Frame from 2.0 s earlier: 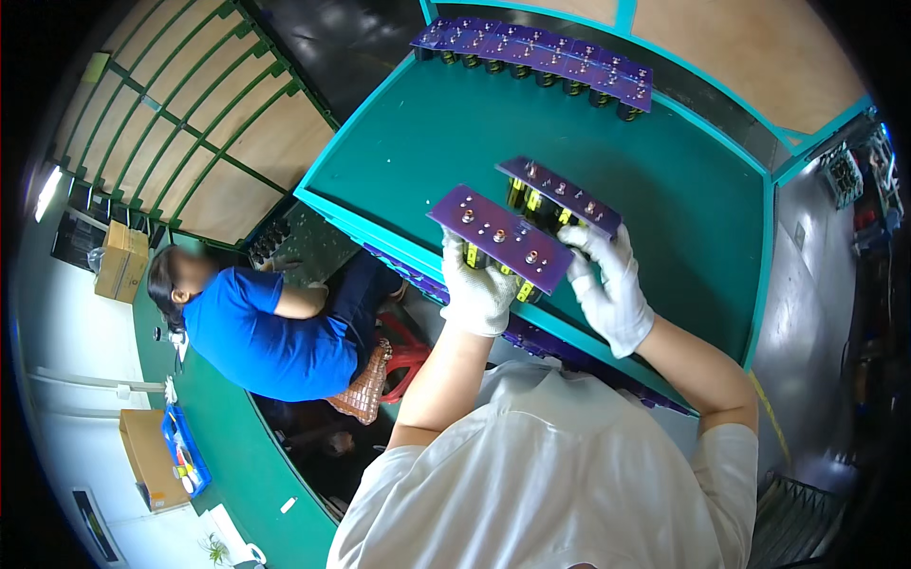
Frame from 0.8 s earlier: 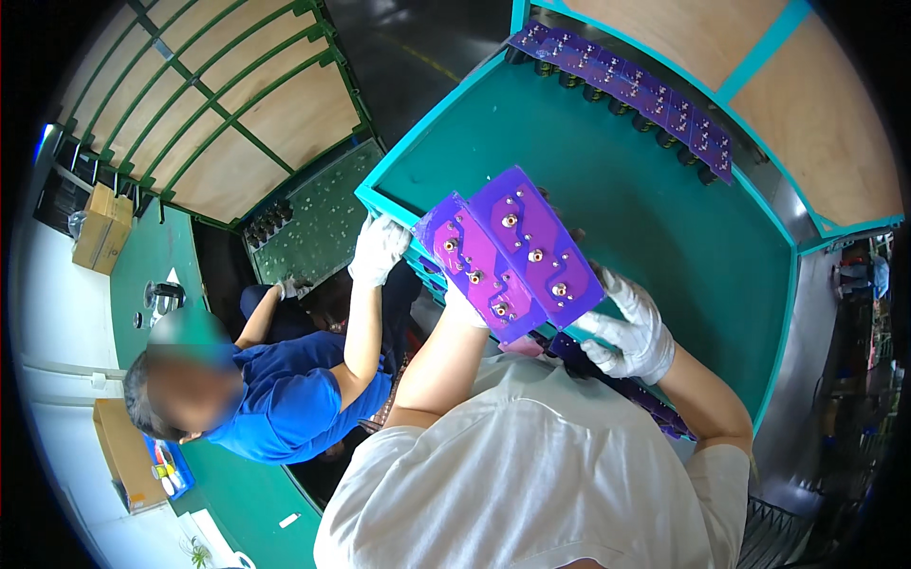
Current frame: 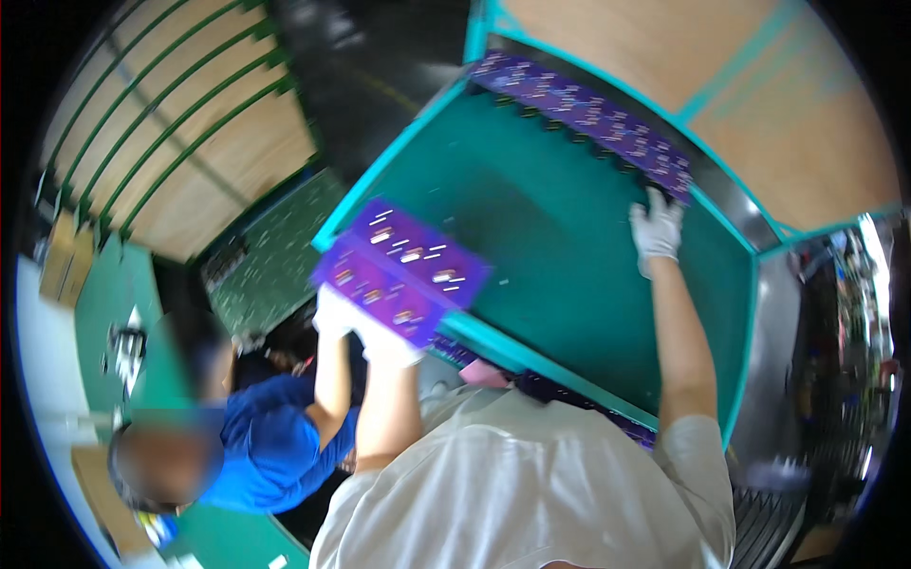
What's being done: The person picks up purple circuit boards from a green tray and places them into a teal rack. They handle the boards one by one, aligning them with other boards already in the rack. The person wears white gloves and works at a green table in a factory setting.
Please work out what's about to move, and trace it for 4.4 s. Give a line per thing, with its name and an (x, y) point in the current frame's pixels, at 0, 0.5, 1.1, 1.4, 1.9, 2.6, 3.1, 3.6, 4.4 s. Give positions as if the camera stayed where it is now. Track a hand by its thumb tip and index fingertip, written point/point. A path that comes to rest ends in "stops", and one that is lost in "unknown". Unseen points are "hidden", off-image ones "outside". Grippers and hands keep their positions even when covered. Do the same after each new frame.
purple circuit board: (373, 296) (234, 302) (235, 303) (250, 303) hidden hidden hidden hidden hidden
purple circuit board: (417, 255) (243, 264) (247, 281) (263, 287) hidden hidden hidden hidden hidden
bunch of three purple circuit boards: (658, 159) (658, 175) (656, 176) (656, 178) (653, 173) (652, 237) (639, 256) (671, 267) (678, 282)
left hand: (362, 280)/(379, 254) (263, 276)/(234, 273) (214, 301)/(216, 277) (224, 300)/(226, 279) (295, 193)/(308, 176) (617, 194)/(596, 174) (617, 265)/(613, 224) (675, 288)/(671, 239) (663, 289)/(672, 249)
right hand: (637, 207)/(655, 188) (632, 178)/(666, 184) (635, 170)/(674, 185) (635, 173)/(671, 184) (640, 176)/(665, 184) (652, 269)/(675, 255) (652, 315)/(669, 290) (673, 327)/(690, 302) (672, 333)/(690, 308)

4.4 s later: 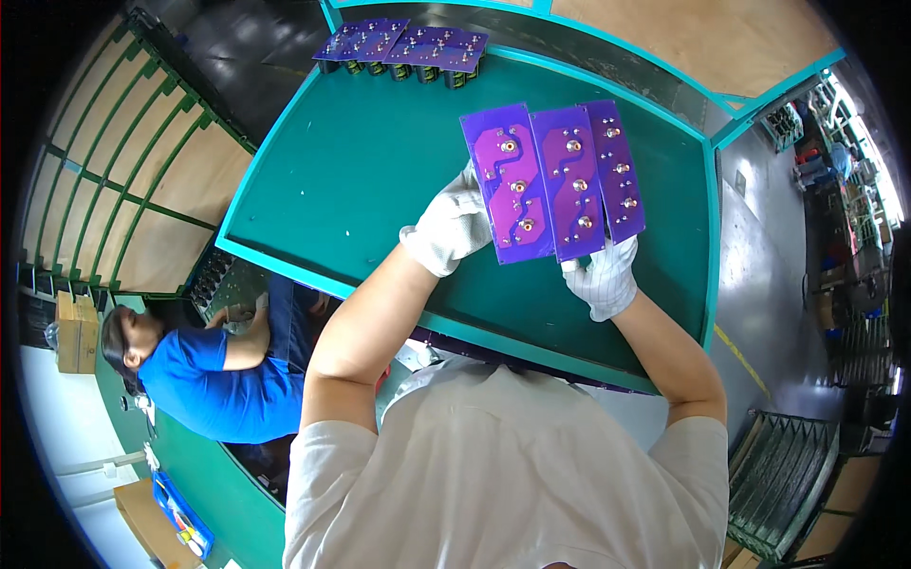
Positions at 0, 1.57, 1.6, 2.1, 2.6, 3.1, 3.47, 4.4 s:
bunch of three purple circuit boards: (555, 182) (443, 212) (393, 218) (163, 273) (189, 283) (175, 275) (160, 259) hidden
bunch of three purple circuit boards: (437, 50) (437, 50) (437, 50) (437, 50) (437, 50) (437, 50) (437, 50) (462, 77)
left hand: (491, 193)/(517, 144) (366, 230)/(382, 180) (354, 240)/(361, 193) (184, 299)/(188, 268) (203, 300)/(205, 274) (204, 298)/(210, 276) (198, 186)/(222, 166) (447, 100)/(440, 89)
right hand: (566, 244)/(570, 209) (499, 267)/(490, 238) (466, 272)/(455, 247) (210, 286)/(199, 264) (208, 296)/(218, 273) (190, 284)/(193, 273) (334, 140)/(343, 132) (475, 107)/(489, 91)

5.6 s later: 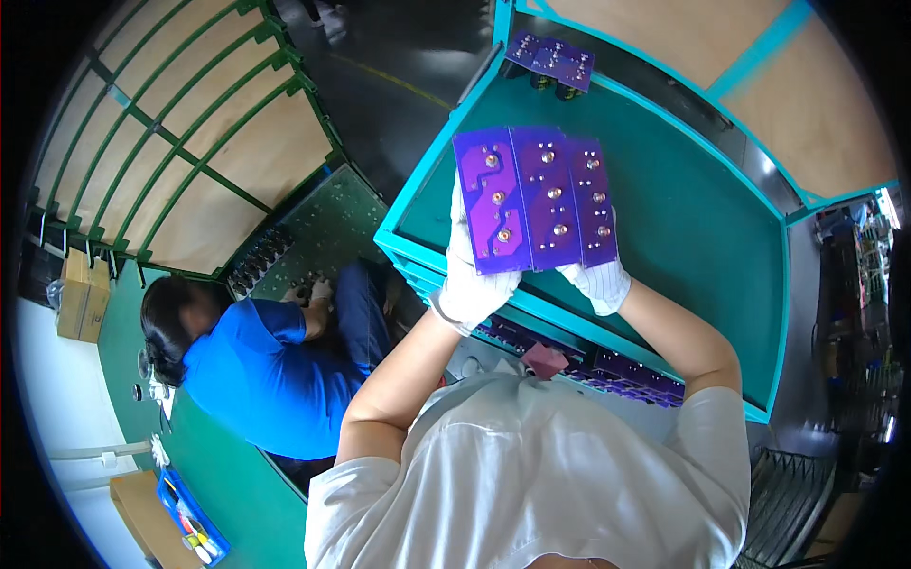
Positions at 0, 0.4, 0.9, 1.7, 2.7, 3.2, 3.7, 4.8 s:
bunch of three purple circuit boards: (538, 201) (548, 206) (506, 255) (498, 310) (337, 269) (315, 277) (304, 289) (312, 265)
left hand: (470, 215)/(490, 182) (524, 257)/(495, 208) (498, 311)/(450, 269) (454, 367)/(437, 325) (362, 318)/(346, 300) (348, 317)/(334, 307) (330, 318)/(332, 308) (544, 89)/(532, 69)
right hand: (547, 249)/(552, 206) (608, 233)/(579, 202) (547, 281)/(530, 230) (540, 351)/(536, 270) (363, 295)/(350, 237) (337, 291)/(311, 245) (323, 301)/(308, 254) (563, 94)/(586, 90)

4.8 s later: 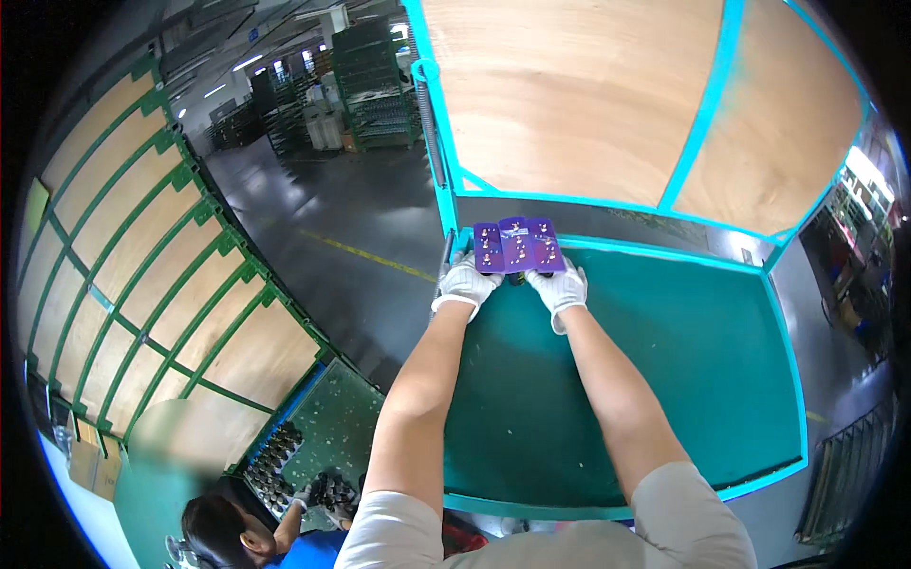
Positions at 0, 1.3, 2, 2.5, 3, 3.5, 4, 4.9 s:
bunch of three purple circuit boards: (517, 246) (618, 383) (615, 414) (672, 470) (673, 480) (676, 491) (668, 485) (674, 479)
left hand: (504, 271)/(487, 249) (537, 485)/(528, 447) (573, 432)/(578, 407) (642, 513)/(616, 462) (654, 528)/(620, 481) (645, 517)/(618, 482) (617, 505)/(599, 473) (610, 497)/(598, 463)
right hand: (524, 272)/(543, 255) (625, 377)/(616, 338) (626, 436)/(617, 380) (670, 436)/(641, 430) (676, 411)/(648, 431) (684, 435)/(658, 441) (679, 422)/(643, 441) (687, 440)/(660, 431)

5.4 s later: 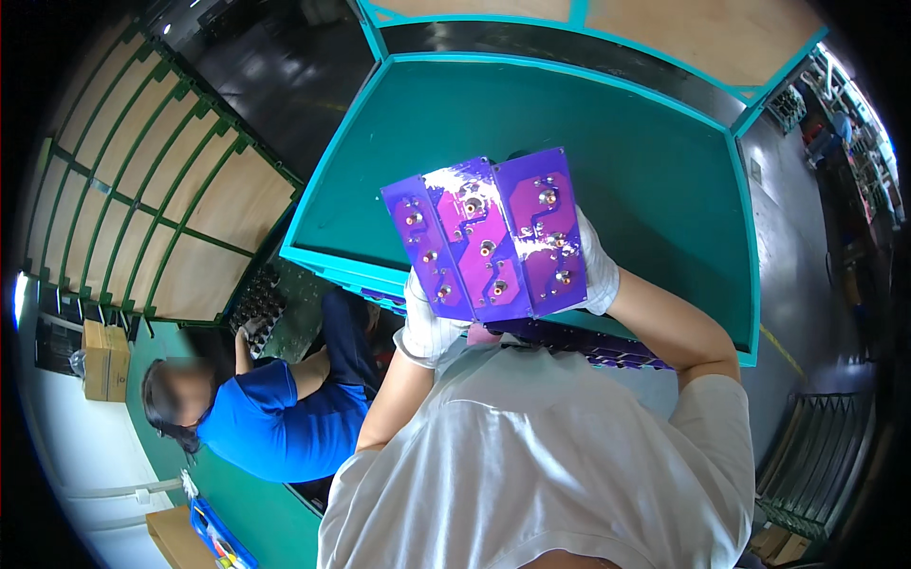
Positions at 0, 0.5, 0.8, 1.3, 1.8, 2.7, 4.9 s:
bunch of three purple circuit boards: (488, 238) (467, 213) (409, 215) (284, 277) (261, 298) (258, 295) hidden
left hand: (423, 250)/(454, 230) (444, 260)/(445, 226) (419, 265)/(398, 232) (316, 320)/(303, 307) (290, 325)/(285, 314) (272, 304)/(279, 293) (489, 341)/(481, 297)
right hand: (509, 279)/(507, 215) (487, 277)/(487, 190) (430, 265)/(412, 178) (304, 301)/(278, 248) (271, 308)/(267, 275) (303, 253)/(299, 235) (762, 122)/(769, 109)

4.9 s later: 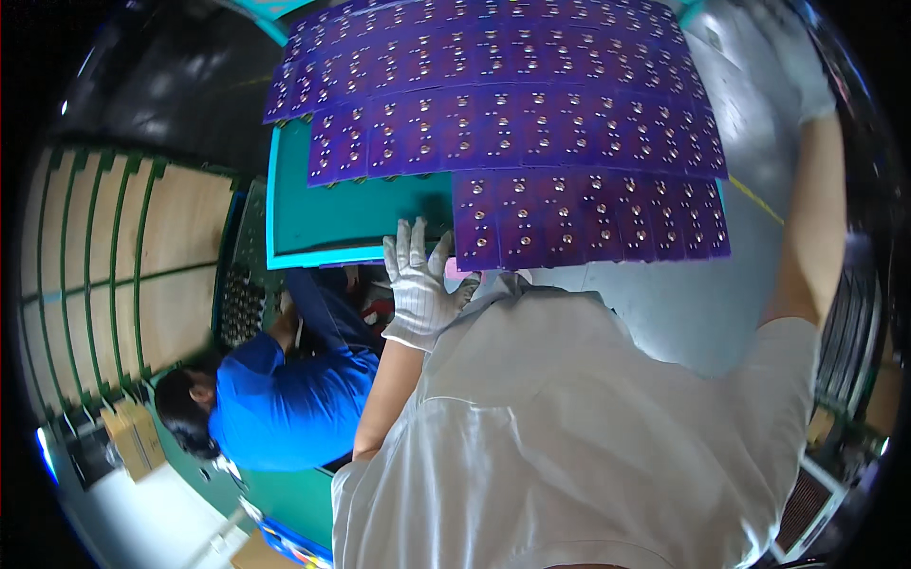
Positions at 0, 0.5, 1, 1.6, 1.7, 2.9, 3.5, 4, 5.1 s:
bunch of four purple circuit boards: (538, 218) (538, 218) (545, 211) (552, 215) (551, 214) (555, 272) (560, 295) (598, 298) (382, 246)
left hand: (471, 277)/(446, 232) (468, 268)/(461, 228) (480, 248)/(469, 212) (474, 237)/(469, 212) (473, 236)/(471, 213) (546, 341)/(476, 239) (547, 351)/(502, 270) (477, 308)/(521, 277) (363, 302)/(363, 255)
right hand: outside (575, 301)/(574, 290) (600, 233)/(551, 224) (557, 267)/(587, 236) (556, 265)/(586, 233) (625, 236)/(601, 215) (601, 250)/(566, 242) (639, 266)/(604, 257) (455, 218)/(443, 150)

